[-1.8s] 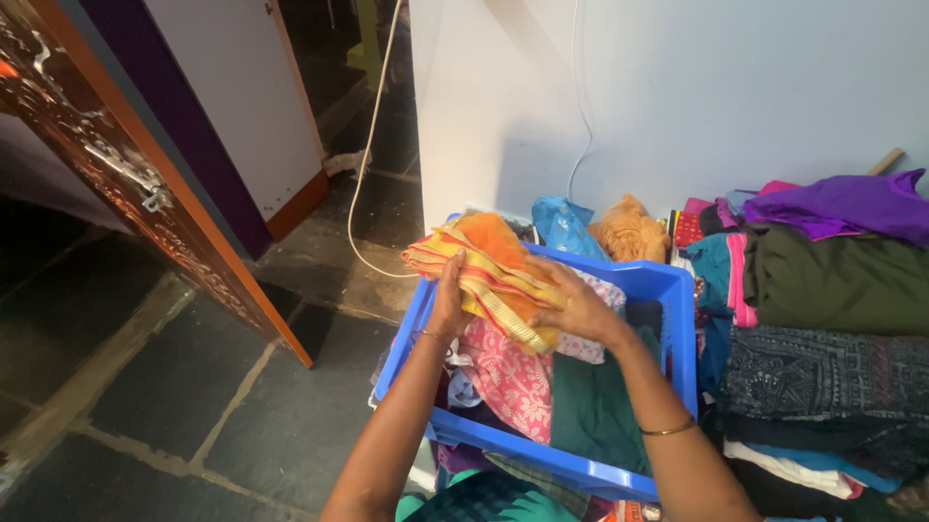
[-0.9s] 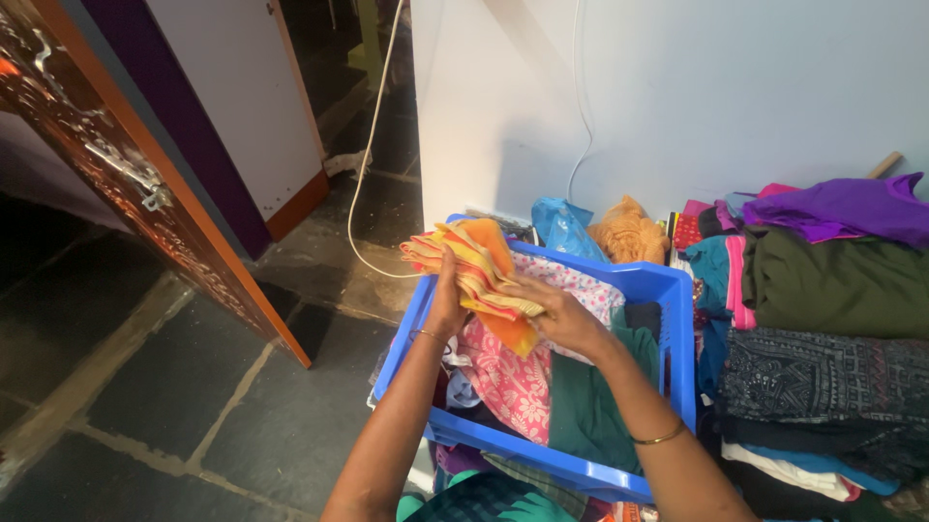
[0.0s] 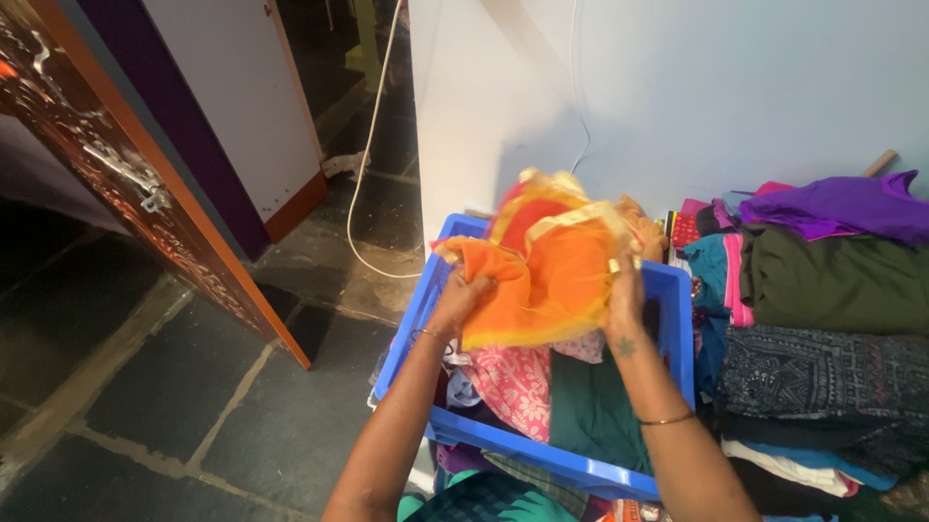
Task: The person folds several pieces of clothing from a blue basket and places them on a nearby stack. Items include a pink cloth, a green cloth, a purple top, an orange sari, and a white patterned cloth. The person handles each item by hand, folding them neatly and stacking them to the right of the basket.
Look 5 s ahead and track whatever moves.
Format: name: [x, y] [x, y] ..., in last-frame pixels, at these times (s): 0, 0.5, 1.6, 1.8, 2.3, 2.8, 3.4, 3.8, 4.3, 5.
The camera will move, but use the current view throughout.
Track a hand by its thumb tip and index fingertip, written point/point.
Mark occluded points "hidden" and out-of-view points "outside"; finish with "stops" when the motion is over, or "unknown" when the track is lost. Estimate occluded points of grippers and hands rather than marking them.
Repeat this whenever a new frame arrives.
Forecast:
orange sari with gold border: [540, 270] [523, 286] [504, 296] [501, 293] [499, 310] [514, 306] [515, 319] [512, 318] [520, 321] [531, 319]
left hand: [493, 279]/[499, 271] [490, 269]/[498, 260] [427, 249]/[425, 241] [425, 249]/[419, 241] [431, 249]/[423, 239] [467, 258]/[460, 237] [481, 262]/[473, 241] [484, 266]/[476, 240] [505, 281]/[489, 246] [514, 305]/[524, 302]
right hand: [625, 249]/[607, 241] [523, 305]/[545, 254] [503, 365]/[470, 344] [490, 361]/[474, 338] [503, 398]/[471, 367] [509, 303]/[504, 297] [544, 277]/[547, 252] [524, 296]/[511, 311] [513, 310]/[514, 280] [531, 297]/[522, 288]

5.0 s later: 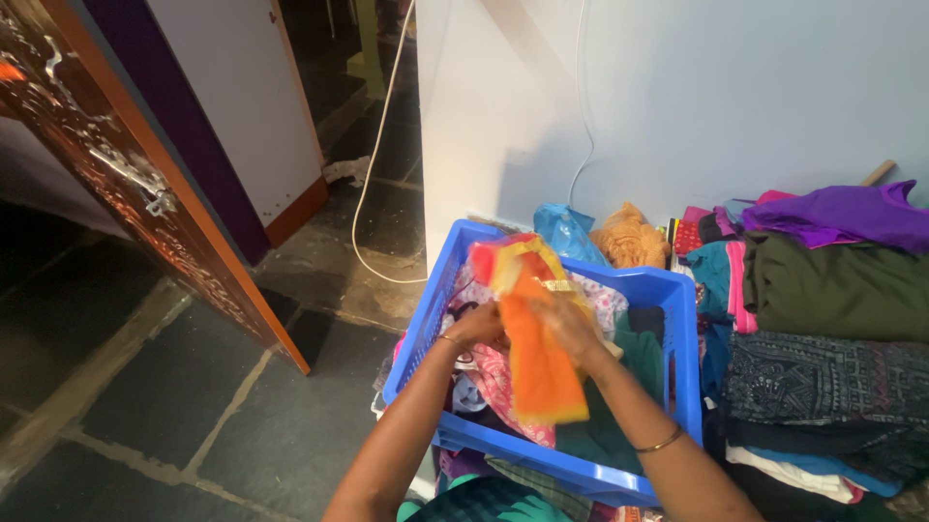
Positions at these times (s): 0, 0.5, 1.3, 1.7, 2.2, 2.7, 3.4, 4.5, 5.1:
orange sari with gold border: [534, 325] [500, 333] [503, 332] [518, 311] [521, 313] [513, 315] [530, 277] [541, 288] [538, 316]
left hand: [517, 310]/[527, 308] [510, 288]/[521, 271] [514, 289]/[515, 255] [514, 283]/[512, 236] [503, 286]/[512, 271] [509, 295]/[480, 236] [477, 269]/[471, 236] [475, 256]/[455, 236] [530, 310]/[523, 258]
right hand: [535, 303]/[526, 294] [530, 318]/[513, 312] [521, 320]/[515, 301] [546, 307]/[539, 288] [566, 299]/[540, 274] [561, 304]/[537, 277] [606, 274]/[594, 255] [602, 260]/[609, 252] [586, 289]/[569, 273]

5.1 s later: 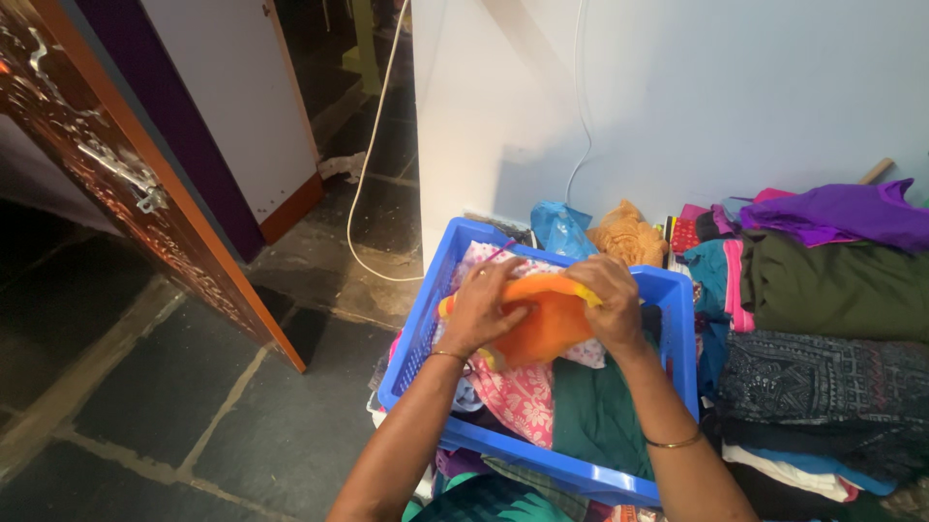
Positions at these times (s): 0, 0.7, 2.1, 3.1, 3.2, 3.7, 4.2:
orange sari with gold border: [537, 316] [544, 340] [545, 303] [527, 288] [526, 288] [517, 295] [513, 292]
left hand: [529, 310]/[522, 258] [526, 319]/[536, 308] [446, 252]/[506, 241] [509, 278]/[509, 258] [503, 274]/[508, 257] [494, 278]/[498, 273] [474, 264]/[486, 272]
right hand: [586, 288]/[569, 273] [583, 262]/[603, 234] [579, 282]/[577, 245] [513, 324]/[533, 263] [512, 328]/[523, 270] [523, 336]/[509, 290] [537, 320]/[514, 283]

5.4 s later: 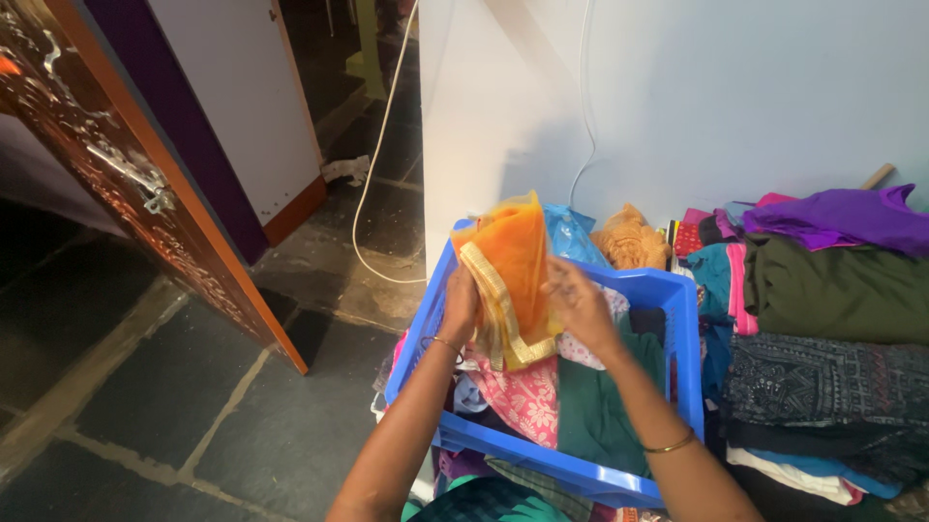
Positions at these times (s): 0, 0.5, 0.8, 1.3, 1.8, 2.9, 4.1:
orange sari with gold border: [508, 281] [536, 274] [547, 281] [584, 269] [556, 298] [567, 272] [556, 289]
left hand: [469, 255]/[488, 249] [512, 288]/[536, 280] [518, 289]/[546, 283] [549, 345]/[566, 346] [495, 269]/[511, 261] [533, 309]/[538, 298] [515, 281]/[521, 264]
right hand: [545, 287]/[550, 258] [513, 317]/[548, 260] [526, 312]/[537, 288] [625, 255]/[603, 241] [595, 270]/[577, 259] [594, 268]/[610, 250] [579, 281]/[585, 254]

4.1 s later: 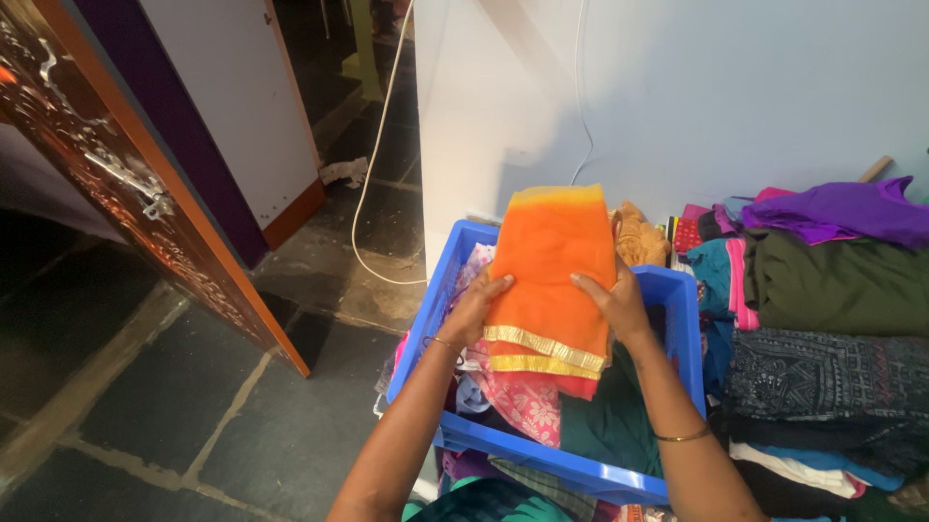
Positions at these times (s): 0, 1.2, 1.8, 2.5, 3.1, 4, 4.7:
orange sari with gold border: [553, 287] [544, 291] [563, 275] [556, 289] [528, 300] [536, 314] [545, 343]
left hand: [512, 280]/[518, 262] [511, 278]/[522, 266] [528, 300]/[535, 280] [522, 298]/[534, 282] [500, 270]/[505, 256] [499, 272]/[502, 254] [492, 275]/[479, 263]
right hand: [576, 278]/[582, 251] [568, 285]/[578, 256] [592, 264]/[598, 243] [587, 267]/[584, 256] [550, 301]/[547, 274] [554, 305]/[553, 270] [559, 307]/[550, 278]

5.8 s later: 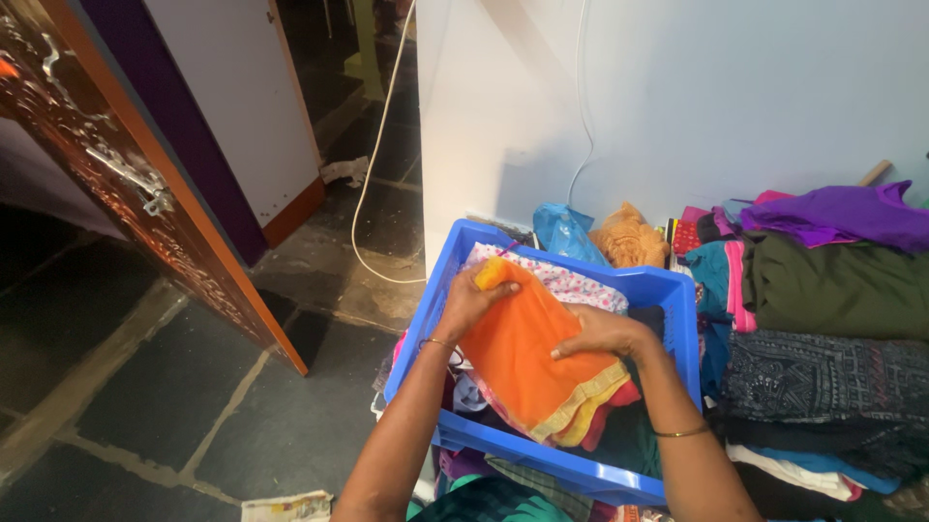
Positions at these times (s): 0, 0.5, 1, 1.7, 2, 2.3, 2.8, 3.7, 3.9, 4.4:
orange sari with gold border: [537, 348] [540, 343] [538, 338] [547, 333] [555, 287] [577, 260] [636, 241] [897, 248] [887, 245] [881, 243]
left hand: [518, 287]/[512, 272] [510, 276]/[492, 266] [485, 265]/[468, 250] [475, 268]/[470, 264] [481, 271]/[476, 269] [486, 274]/[481, 272] [500, 282]/[494, 282] [508, 301]/[500, 300] [508, 303]/[499, 301] [507, 311]/[499, 305]
right hand: [554, 357]/[533, 324] [561, 345]/[544, 315] [559, 334]/[543, 307] [562, 325]/[548, 297] [577, 294]/[578, 255] [595, 271]/[602, 243] [645, 250]/[664, 224] [866, 255]/[900, 259] [850, 268]/[918, 272] [627, 237]/[638, 213]

